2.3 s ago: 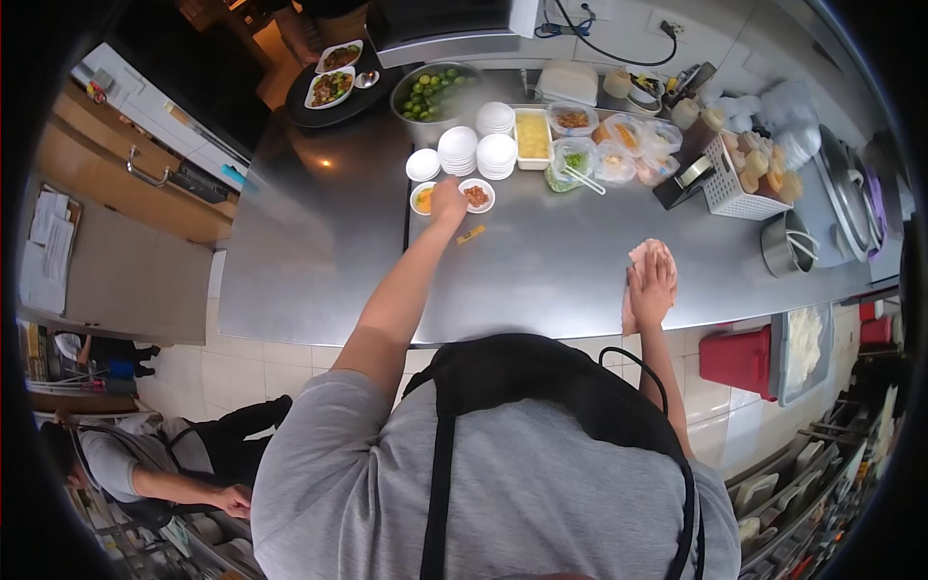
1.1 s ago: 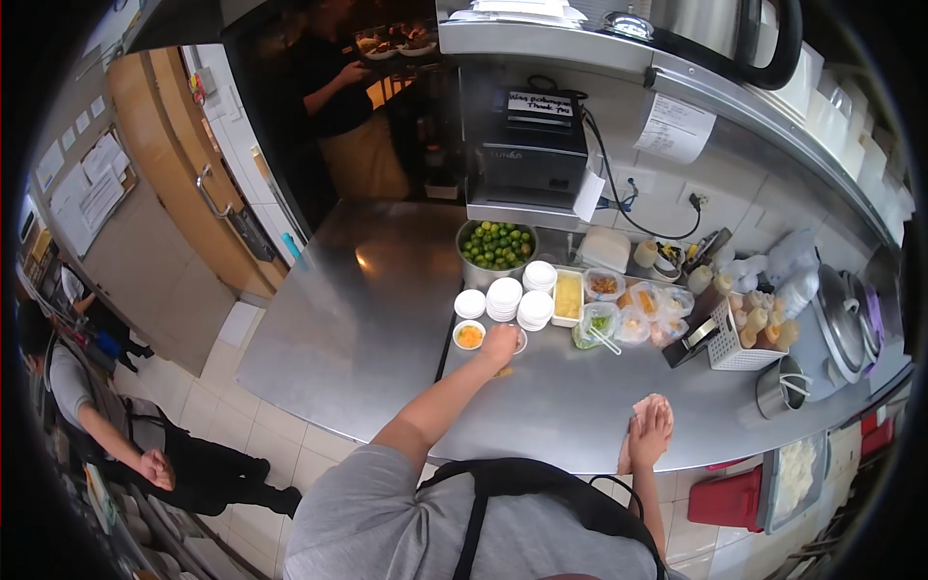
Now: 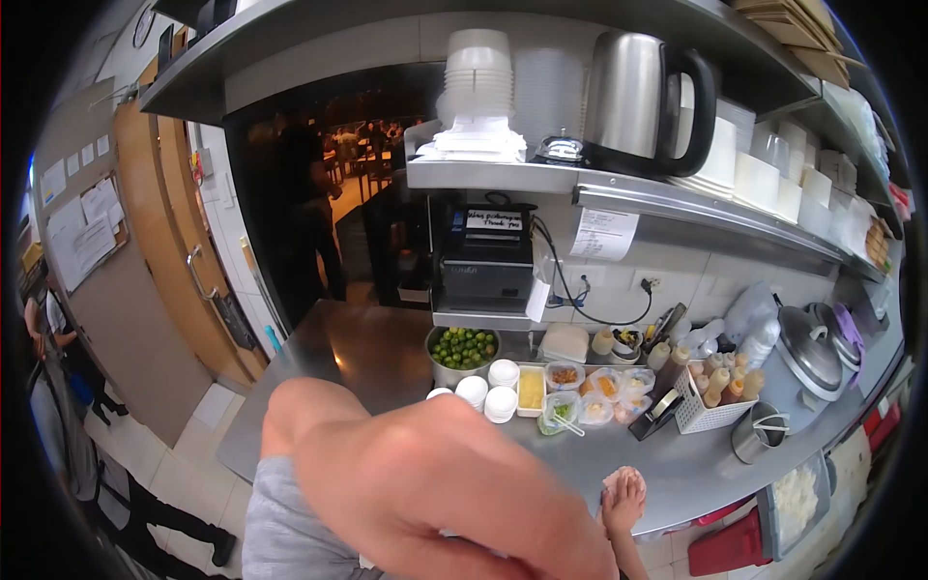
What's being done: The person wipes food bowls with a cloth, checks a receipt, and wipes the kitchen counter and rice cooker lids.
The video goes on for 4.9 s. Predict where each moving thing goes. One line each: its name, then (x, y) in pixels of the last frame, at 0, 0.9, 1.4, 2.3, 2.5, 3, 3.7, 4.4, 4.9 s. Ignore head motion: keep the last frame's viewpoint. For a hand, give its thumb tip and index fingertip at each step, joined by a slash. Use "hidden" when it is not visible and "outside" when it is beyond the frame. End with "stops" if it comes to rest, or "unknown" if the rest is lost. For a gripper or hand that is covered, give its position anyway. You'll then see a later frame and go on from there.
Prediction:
pink cloth: (615, 490) (590, 476) (583, 494) (471, 497) (540, 472) (544, 479) stops
yellow clothespin: (472, 461) (472, 461) (474, 461) (395, 468) (427, 484) (555, 560) (618, 575) (666, 536) (649, 539)
left hand: outside/(565, 576) (460, 479)/(458, 473) (466, 464)/(463, 458) (386, 471)/(391, 471) (416, 485)/(421, 485) (548, 558)/(549, 554) outside outside outside
right hand: (606, 491)/(626, 471) (585, 473)/(596, 453) (583, 479)/(585, 469) (459, 487)/(450, 479) (506, 471)/(509, 456) (564, 561)/(561, 554) (621, 579)/(620, 577) (660, 537)/(673, 526) (646, 546)/(649, 543)

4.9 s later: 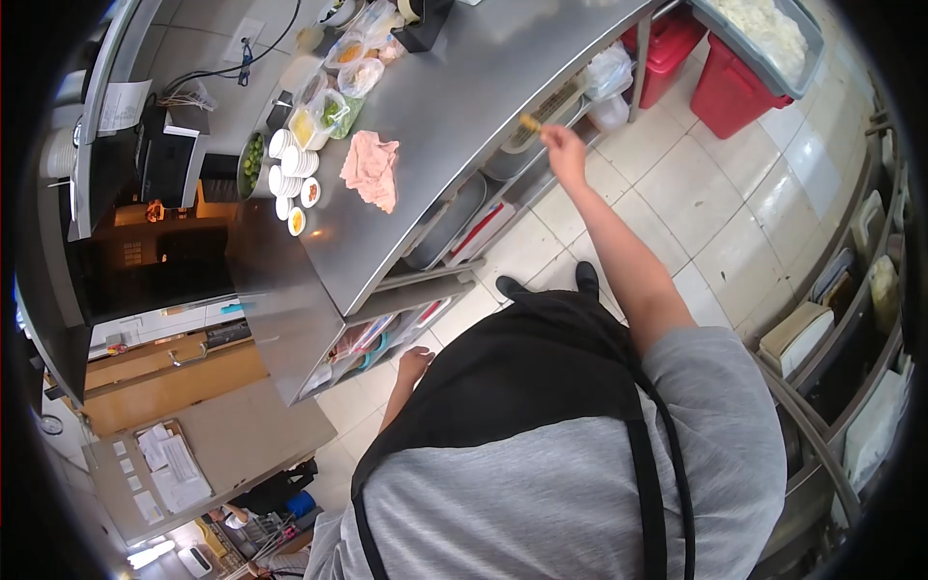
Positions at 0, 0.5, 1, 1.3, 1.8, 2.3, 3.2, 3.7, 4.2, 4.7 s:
pink cloth: (371, 168) (371, 168) (371, 168) (371, 168) (371, 168) (371, 168) (422, 95) (347, 285) (542, 38) outside
yellow clothespin: (532, 125) (465, 214) (469, 206) (468, 202) hidden hidden hidden hidden hidden hidden
left hand: (432, 350)/(427, 346) (422, 350)/(416, 345) (415, 364)/(416, 356) (422, 360)/(416, 354) (427, 358)/(419, 352) (438, 363)/(431, 359) (403, 362)/(402, 362) (373, 320)/(378, 324) (372, 187)/(373, 184) (382, 162)/(363, 159)
right hand: (539, 134)/(540, 128) (480, 201)/(469, 178) (486, 200)/(479, 172) (482, 197)/(476, 178) (476, 172)/(473, 172) (390, 200)/(393, 197) (392, 100)/(401, 80) (351, 291)/(331, 283) (535, 29)/(540, 8) outside

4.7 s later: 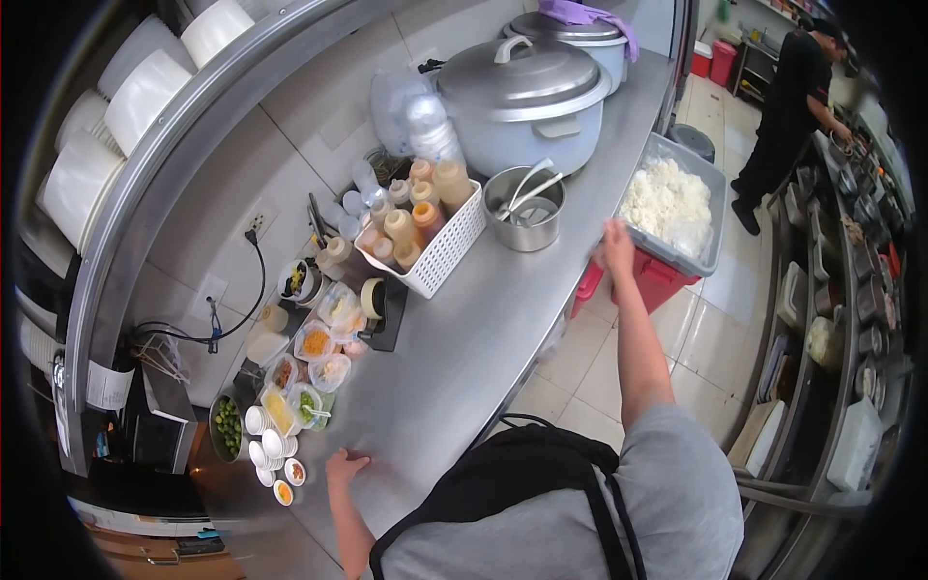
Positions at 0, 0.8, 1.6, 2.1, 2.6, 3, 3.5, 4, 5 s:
pink cloth: (603, 255) (512, 379) (697, 366) (727, 195) (569, 58) (560, 44) (450, 64) (607, 63) (621, 123)
left hand: (366, 457)/(344, 448) (382, 411)/(367, 408) (551, 332)/(540, 311) (551, 273)/(536, 259) (521, 112)/(504, 99) (520, 93)/(495, 76) (521, 94)/(476, 55) (509, 81)/(475, 56) (426, 65)/(418, 72)
right hand: (609, 220)/(610, 218) (501, 400)/(494, 396) (704, 346)/(704, 342) (749, 187)/(724, 176) (549, 71)/(550, 62) (552, 37)/(546, 39) (461, 63)/(453, 70) (608, 60)/(600, 63) (577, 11)/outside

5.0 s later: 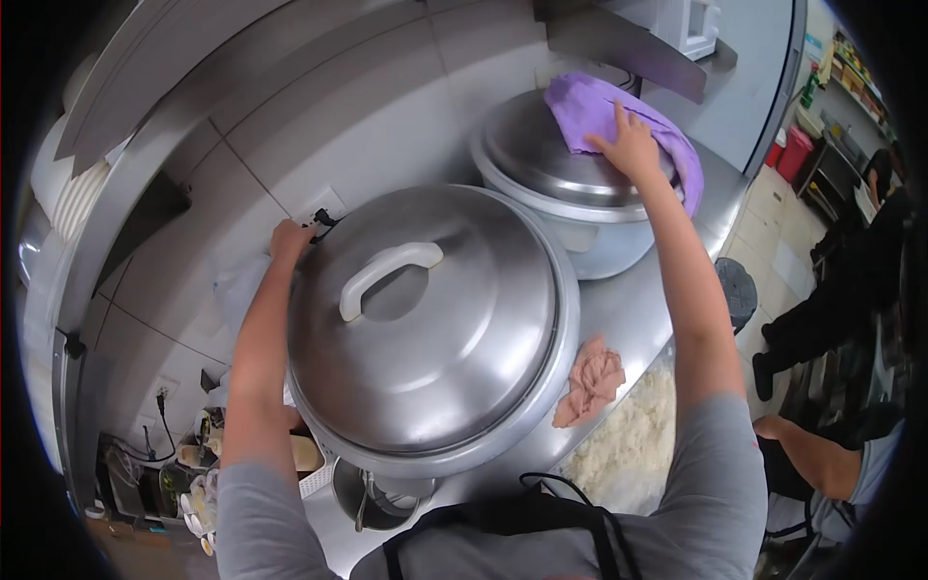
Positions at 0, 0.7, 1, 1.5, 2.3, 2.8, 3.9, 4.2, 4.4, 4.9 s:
pink cloth: (590, 383) (590, 383) (590, 383) (581, 396) outside outside (262, 566) outside outside (318, 578)
purple cloth: (602, 113) (592, 74) (585, 96) (604, 123) stops
smaller steel rice cooker lid: (566, 148) (566, 118) (569, 145) (577, 162) stops
left hand: (311, 227)/(300, 236) (285, 258)/(271, 267) (260, 286)/(254, 294) (219, 435)/(213, 427) outside outside outside unknown
right hand: (599, 128)/(619, 99) (594, 80)/(599, 69) (578, 106)/(589, 79) (579, 362)/(576, 345) outside outside (258, 575)/(239, 552) outside outside (318, 553)/(304, 544)

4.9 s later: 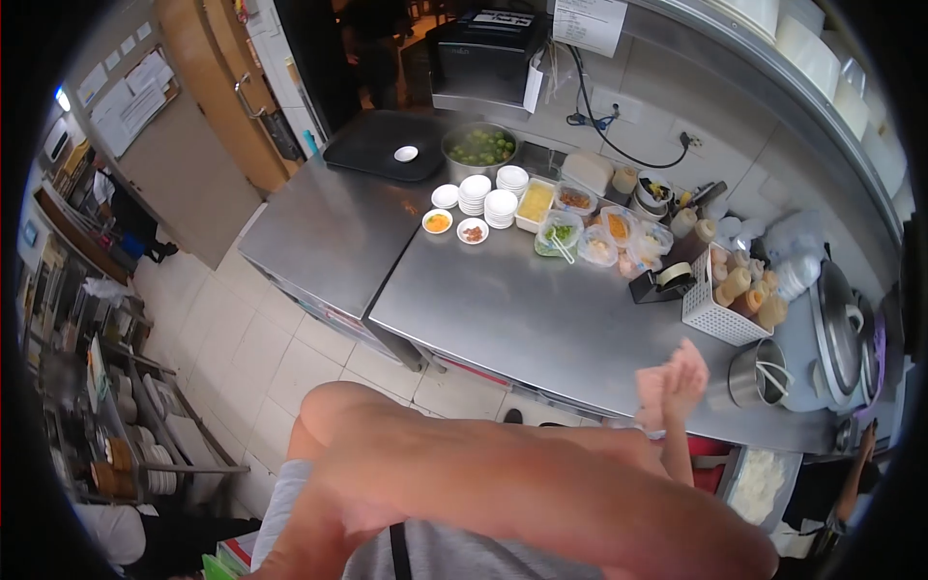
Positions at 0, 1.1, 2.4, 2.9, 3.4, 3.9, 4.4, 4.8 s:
pink cloth: (660, 391) (423, 294) (603, 376) stops
brown clothespin: (409, 205) (409, 205) hidden (497, 275) (513, 253) stops
left hand: outside (466, 233)/(477, 219) (393, 202)/(398, 194) (475, 271)/(482, 266) (447, 304)/(464, 278) (472, 234)/(476, 233) stops
right hand: (667, 371)/(689, 357) (436, 307)/(432, 267) (624, 369)/(649, 367) (624, 370)/(649, 370) unknown

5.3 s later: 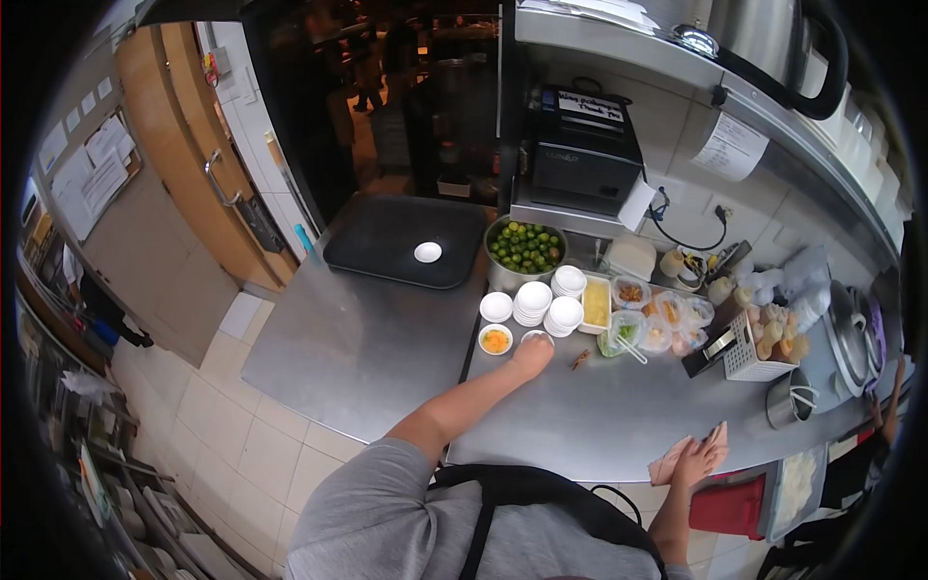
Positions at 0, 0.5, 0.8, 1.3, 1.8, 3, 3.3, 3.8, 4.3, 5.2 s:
pink cloth: (683, 457) (685, 456) (687, 456) (692, 454) (694, 454) (692, 456) (694, 455) (690, 452) (538, 454) (456, 418)
left hand: (542, 349)/(542, 346) (544, 348)/(545, 346) (546, 346)/(544, 345) (548, 340)/(545, 343) (637, 338)/(641, 332) outside unknown
right hand: (693, 439)/(714, 433) (696, 441)/(716, 432) (698, 441)/(718, 432) (702, 436)/(720, 427) (704, 440)/(724, 430) (704, 440)/(721, 434) (704, 441)/(722, 435) (681, 438)/(703, 420) (551, 487)/(524, 462) (455, 441)/(446, 415)

